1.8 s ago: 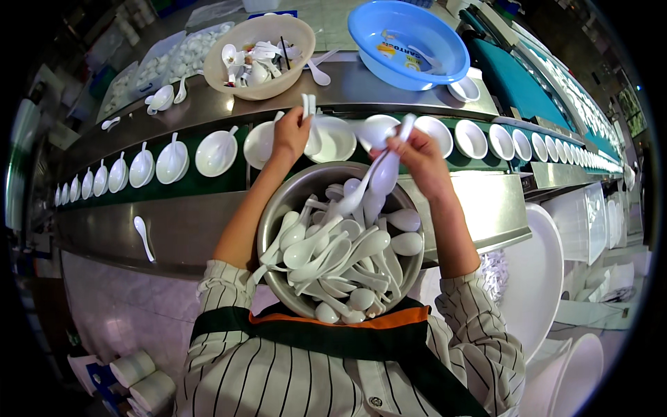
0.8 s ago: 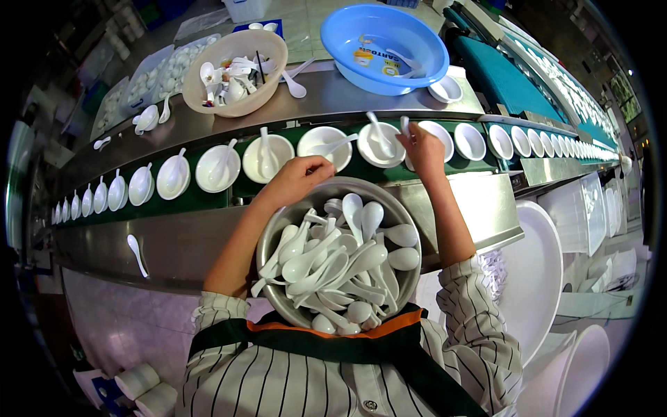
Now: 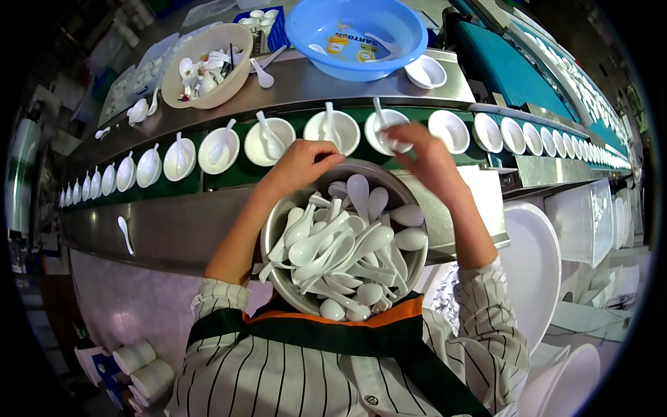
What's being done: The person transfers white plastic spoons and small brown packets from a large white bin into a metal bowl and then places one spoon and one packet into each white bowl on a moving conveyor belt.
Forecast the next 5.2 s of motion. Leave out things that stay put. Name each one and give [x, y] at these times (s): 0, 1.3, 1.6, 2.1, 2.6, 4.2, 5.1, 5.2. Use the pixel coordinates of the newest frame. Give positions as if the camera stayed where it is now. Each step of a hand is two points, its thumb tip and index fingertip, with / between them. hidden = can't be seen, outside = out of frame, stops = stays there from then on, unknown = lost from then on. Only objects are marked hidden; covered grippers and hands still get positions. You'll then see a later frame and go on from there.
metal bowl of spoons: [344, 240] [410, 218] stops
white plastic spoon: hidden [356, 123] [308, 131] [308, 131] [308, 131] hidden hidden hidden
white plastic spoon: hidden [392, 112] [417, 101] [387, 123] [387, 123] hidden hidden hidden
white plastic spoon: hidden hidden hidden [446, 167] [392, 116] [392, 116] hidden hidden
white plastic spoon: hidden hidden hidden hidden hidden [351, 105] [403, 125] [404, 122]
white plastic spoon: hidden hidden hidden hidden hidden [450, 115] [461, 128] [458, 126]
left hand: [338, 161]/[334, 161] [368, 103]/[366, 105] [383, 103]/[381, 104] [377, 181]/[381, 177] [368, 176]/[367, 172] [360, 96]/[351, 97] [402, 113]/[405, 126] [400, 110]/[404, 122]
right hand: [394, 155]/[386, 134] [392, 118]/[386, 113] [413, 105]/[418, 101] [458, 177]/[451, 159] [432, 140]/[433, 111] [470, 127]/[470, 123] [464, 140]/[467, 123] [462, 142]/[466, 124]

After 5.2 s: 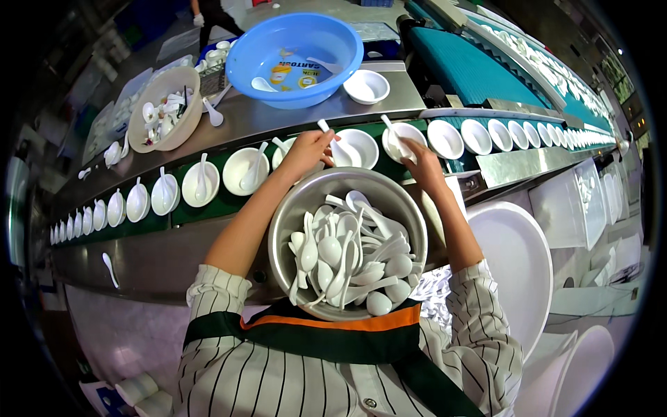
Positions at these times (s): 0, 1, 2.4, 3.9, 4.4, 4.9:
white plastic spoon: [336, 145] [214, 178] hidden hidden hidden hidden
white plastic spoon: [396, 137] [309, 148] hidden hidden hidden hidden
bunch of white spoons: hidden hidden hidden [359, 232] [414, 129] [395, 129]
bunch of white spoons: hidden hidden hidden hidden [345, 246] [380, 227]
left hand: [329, 134]/[337, 145] [332, 232]/[334, 220] [344, 132]/[336, 115] [344, 242]/[352, 224] [346, 256]/[349, 246] [380, 246]/[382, 227]
right hand: [402, 153]/[402, 133] [378, 140]/[380, 131] [377, 118]/[377, 121] [354, 248]/[351, 230] [415, 121]/[418, 107] [400, 115]/[402, 104]

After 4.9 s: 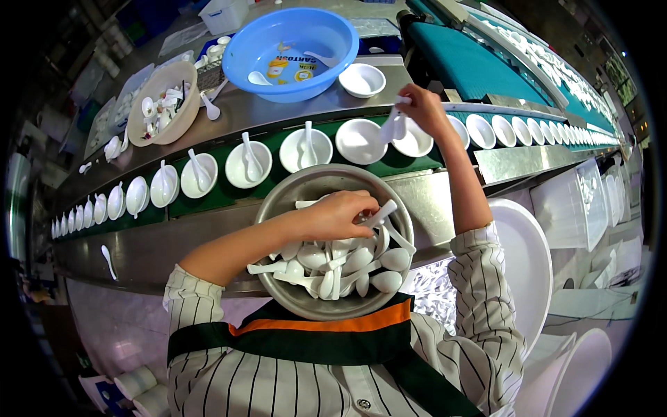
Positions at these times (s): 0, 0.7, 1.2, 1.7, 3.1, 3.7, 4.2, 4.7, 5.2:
metal bowl of spoons: [335, 242] [335, 242] [335, 242] [331, 259] [338, 260] stops
bunch of white spoons: [373, 218] [338, 170] [362, 124] [394, 119] hidden hidden hidden hidden hidden
white plastic spoon: hidden hidden hidden hidden [403, 127] [356, 149] hidden hidden hidden
bunch of white spoons: hidden hidden hidden hidden [346, 243] [329, 206] [294, 158] [282, 133] [314, 141]
white plastic spoon: hidden hidden hidden hidden hidden hidden [369, 114] [380, 125] [334, 143]
left hand: [372, 237]/[376, 218] [350, 163]/[350, 159] [351, 112]/[340, 104] [335, 182]/[321, 192] [353, 260]/[354, 246] [343, 200]/[340, 192] [299, 132]/[303, 135] [277, 137]/[277, 133] [312, 146]/[315, 137]
right hand: [398, 108]/[401, 97] [399, 106]/[405, 90] [360, 125]/[354, 121] [397, 121]/[405, 123] [408, 130]/[422, 133] [347, 227]/[332, 161] [363, 135]/[368, 137] [379, 126]/[385, 120] [345, 226]/[339, 206]

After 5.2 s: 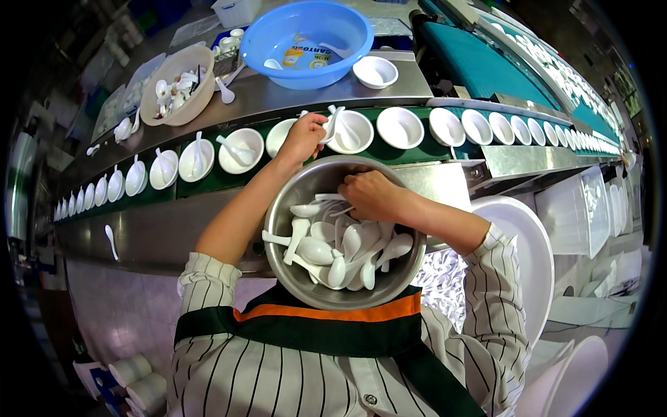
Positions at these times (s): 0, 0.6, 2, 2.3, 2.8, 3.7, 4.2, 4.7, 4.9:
white plastic spoon: hidden hidden [392, 107] [370, 122] hidden hidden hidden hidden hidden
bunch of white spoons: hidden hidden [339, 165] [351, 129] [346, 111] hidden hidden hidden hidden
bunch of white spoons: hidden hidden hidden hidden hidden [336, 231] [359, 132] [349, 106] [352, 101]
white plastic spoon: hidden hidden hidden hidden hidden hidden hidden [398, 110] [380, 122]
left hand: [326, 131]/[329, 123] [323, 126]/[323, 116] [346, 182]/[341, 184] [353, 120]/[348, 130] [363, 118]/[362, 120] [326, 243]/[325, 230] [360, 146]/[360, 144] [361, 112]/[357, 121] [362, 117]/[358, 124]
right hand: [355, 211]/[350, 191] [410, 116]/[410, 122] [414, 96]/[415, 91] [376, 104]/[373, 93] [375, 108]/[377, 102] [410, 117]/[420, 115] [366, 136]/[360, 132] [390, 98]/[388, 101] [385, 106]/[387, 104]

